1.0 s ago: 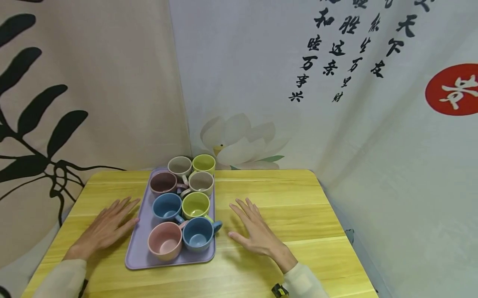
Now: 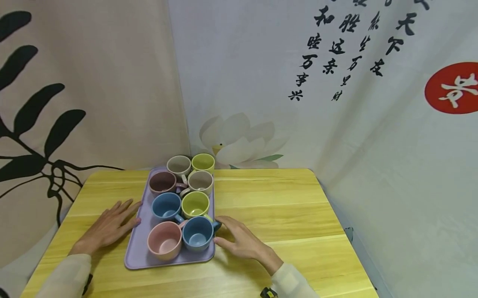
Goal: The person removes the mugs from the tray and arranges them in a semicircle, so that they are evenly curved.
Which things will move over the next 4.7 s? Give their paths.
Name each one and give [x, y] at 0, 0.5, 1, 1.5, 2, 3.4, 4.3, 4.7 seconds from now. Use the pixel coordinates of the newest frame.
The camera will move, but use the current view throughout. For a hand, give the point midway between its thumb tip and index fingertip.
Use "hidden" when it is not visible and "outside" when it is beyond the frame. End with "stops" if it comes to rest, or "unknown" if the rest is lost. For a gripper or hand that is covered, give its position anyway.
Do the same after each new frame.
blue mug: [198, 234] [199, 234] [200, 234] [201, 238] [223, 231] [287, 205] [320, 207] [324, 209]
right hand: [209, 228] [210, 232] [213, 237] [216, 244] [234, 239] [287, 223] [311, 222] [313, 223]

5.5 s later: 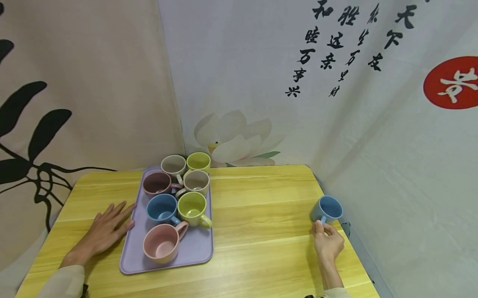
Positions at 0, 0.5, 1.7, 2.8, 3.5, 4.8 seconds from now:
right hand: [312, 222] [312, 222] [290, 212] [210, 218] [199, 223] [204, 226]

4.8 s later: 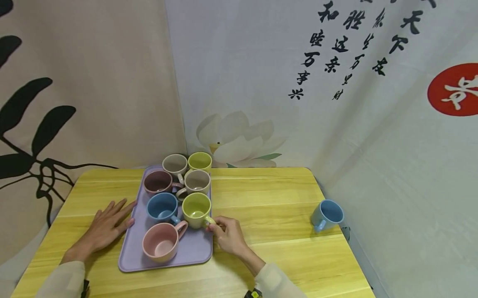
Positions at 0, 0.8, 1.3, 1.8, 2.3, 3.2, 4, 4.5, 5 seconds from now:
yellow-green mug: [196, 209] [212, 204] [223, 200] [241, 195] [258, 193] [293, 192] [310, 193] stops
right hand: [204, 226] [218, 223] [228, 219] [241, 216] [255, 211] [284, 206] [296, 203] stops

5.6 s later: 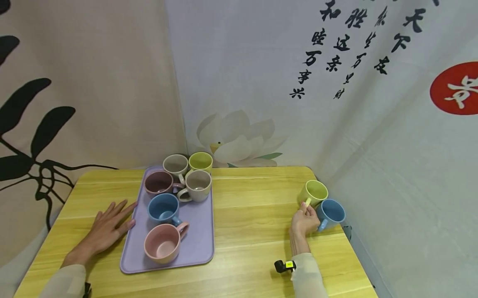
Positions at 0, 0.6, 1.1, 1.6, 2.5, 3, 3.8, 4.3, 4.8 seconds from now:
right hand: [299, 202] [299, 203] [299, 206] [293, 206] [227, 204] [197, 219] [179, 229] [179, 231] [180, 236]

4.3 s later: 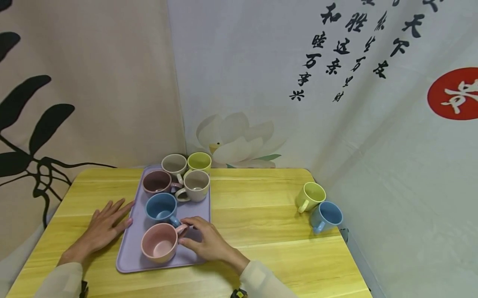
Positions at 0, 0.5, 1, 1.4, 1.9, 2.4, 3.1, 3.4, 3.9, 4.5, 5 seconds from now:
pink mug: [159, 243] [161, 242] [161, 242] [162, 244] [173, 241] [197, 232] [234, 204] [247, 195] [262, 189] [274, 185] [281, 184]
right hand: [176, 230] [177, 236] [176, 241] [178, 243] [188, 241] [209, 237] [242, 216] [253, 209] [264, 202] [272, 196] [277, 194]

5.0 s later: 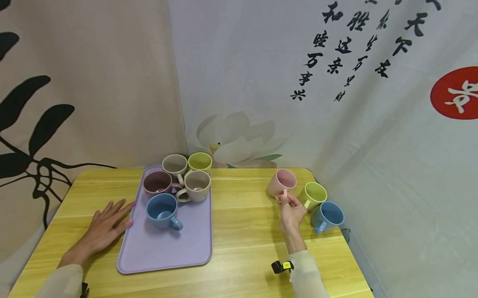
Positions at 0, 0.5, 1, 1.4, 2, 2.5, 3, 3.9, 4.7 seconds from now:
pink mug: [282, 184] [289, 182] [293, 182] stops
right hand: [278, 194] [281, 190] [283, 189] [283, 189] [283, 190] [284, 191] [284, 192] [270, 198] [222, 205]

